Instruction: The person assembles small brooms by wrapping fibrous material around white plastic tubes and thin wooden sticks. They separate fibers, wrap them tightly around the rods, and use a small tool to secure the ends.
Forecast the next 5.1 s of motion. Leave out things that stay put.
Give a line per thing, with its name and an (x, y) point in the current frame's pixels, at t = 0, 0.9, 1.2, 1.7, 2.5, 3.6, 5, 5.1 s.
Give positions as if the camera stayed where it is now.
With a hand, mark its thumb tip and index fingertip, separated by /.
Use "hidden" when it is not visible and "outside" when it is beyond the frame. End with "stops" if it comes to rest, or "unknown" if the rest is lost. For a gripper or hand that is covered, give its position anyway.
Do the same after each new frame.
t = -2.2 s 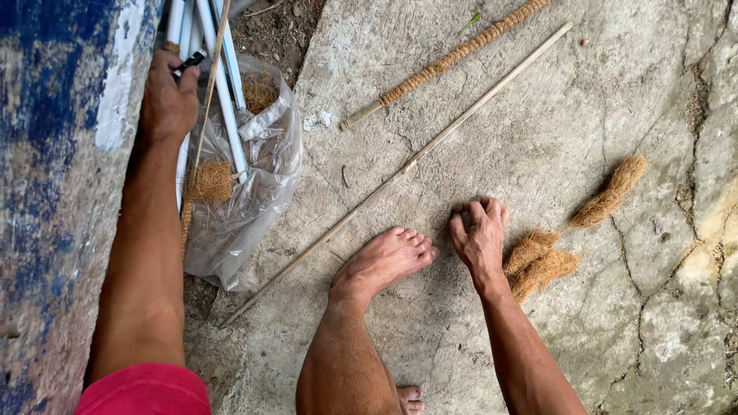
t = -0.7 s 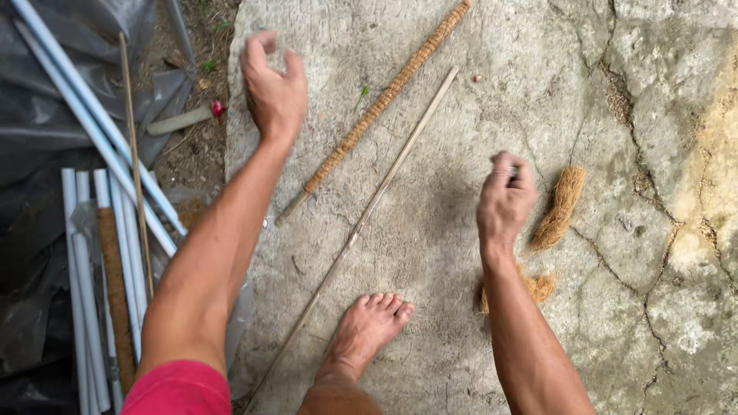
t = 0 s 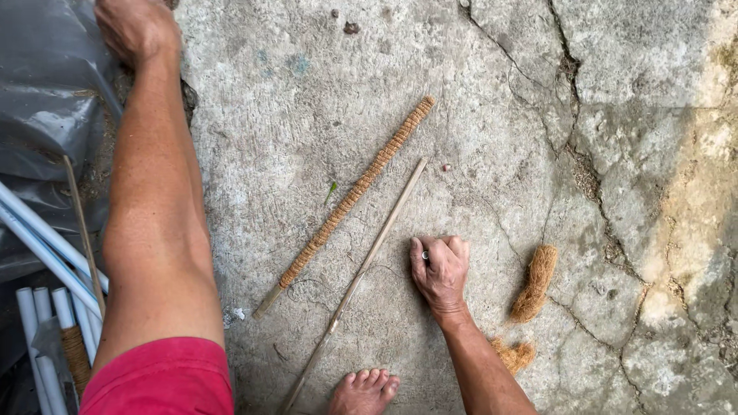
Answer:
small spool of black thread: (426, 256) (434, 252) (517, 320) outside outside (480, 412) outside outside
short wooden stick: hidden (262, 139) (420, 298) outside outside hidden outside outside
left hand: outside (268, 157)/(264, 159) (413, 311)/(421, 305) outside outside outside/(483, 408) outside outside
right hand: (411, 240)/(418, 242) (421, 250)/(426, 251) (522, 323)/(504, 308) outside outside outside outside outside

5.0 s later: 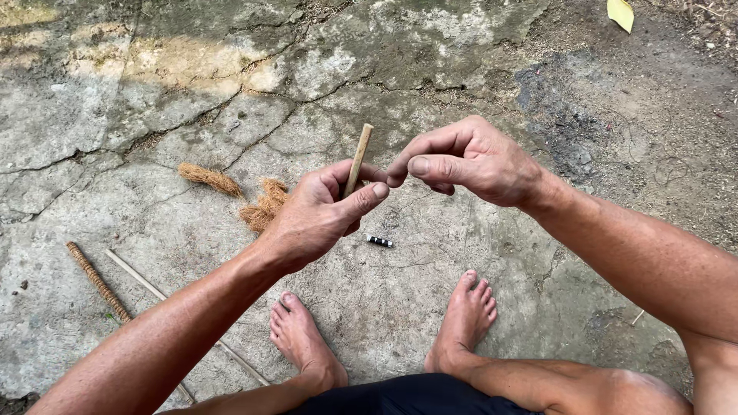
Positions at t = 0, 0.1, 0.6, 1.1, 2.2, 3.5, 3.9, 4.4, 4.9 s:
short wooden stick: (357, 161) (359, 162) (352, 166) (367, 175) (381, 178) (395, 213) (397, 215) (397, 187) (383, 188)
left hand: (382, 188)/(389, 187) (378, 185)/(384, 195) (355, 184)/(356, 212) (353, 186)/(357, 221) (369, 198)/(357, 206) (363, 211)/(354, 215) (364, 213)/(356, 216) (360, 202)/(353, 204) (358, 199)/(358, 196)
right hand: (416, 166)/(399, 172) (416, 177)/(403, 168) (412, 184)/(400, 167) (406, 187)/(402, 179) (388, 213)/(379, 205) (391, 193)/(384, 189) (389, 195)/(382, 192) (389, 202)/(382, 201) (386, 218)/(380, 212)

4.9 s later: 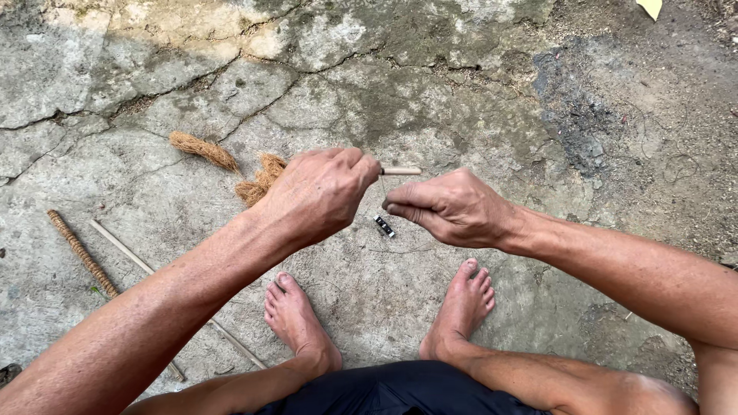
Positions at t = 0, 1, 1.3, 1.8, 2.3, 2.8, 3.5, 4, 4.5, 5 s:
short wooden stick: (395, 172) (414, 183) (409, 204) (407, 164) (392, 142) (394, 163) (397, 191) (395, 146) (380, 157) (409, 183)
left hand: (369, 182)/(368, 179) (380, 192)/(366, 192) (380, 201)/(368, 201) (379, 182)/(364, 190) (370, 165)/(358, 176) (365, 166)/(351, 172) (376, 183)/(364, 192) (370, 166)/(360, 179) (362, 164)/(349, 173) (380, 177)/(364, 189)
right hand: (398, 204)/(391, 197) (402, 179)/(396, 176) (401, 182)/(393, 178) (397, 186)/(394, 186) (388, 200)/(383, 195) (386, 183)/(380, 181) (387, 170)/(378, 169) (392, 164)/(386, 168) (385, 186)/(378, 183) (396, 166)/(389, 162)

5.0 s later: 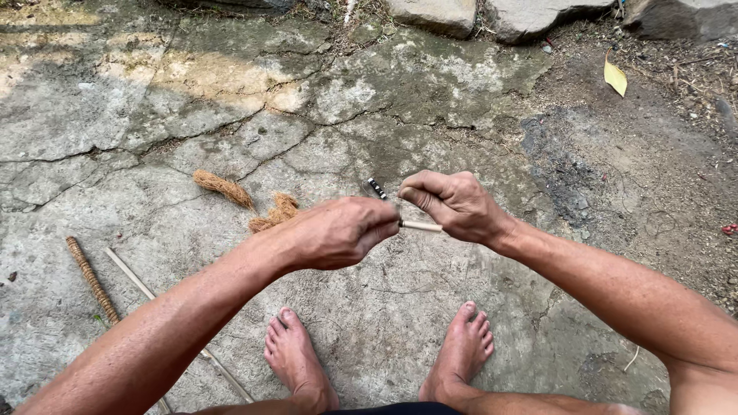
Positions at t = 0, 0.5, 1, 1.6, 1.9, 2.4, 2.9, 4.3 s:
short wooden stick: (415, 225) (404, 182) (402, 240) (402, 184) (415, 198) (393, 190) (400, 226) (395, 183)
left hand: (390, 219)/(375, 229) (386, 201)/(373, 214) (385, 228)/(372, 232) (381, 204)/(370, 211) (387, 211)/(378, 217) (379, 203)/(365, 209) (385, 216)/(374, 219) (377, 203)/(365, 212)
right hand: (404, 209)/(397, 206) (398, 217)/(390, 212) (408, 207)/(401, 205) (396, 223)/(389, 221) (403, 205)/(397, 208) (396, 228)/(389, 226) (400, 214)/(392, 213) (388, 231)/(381, 227)

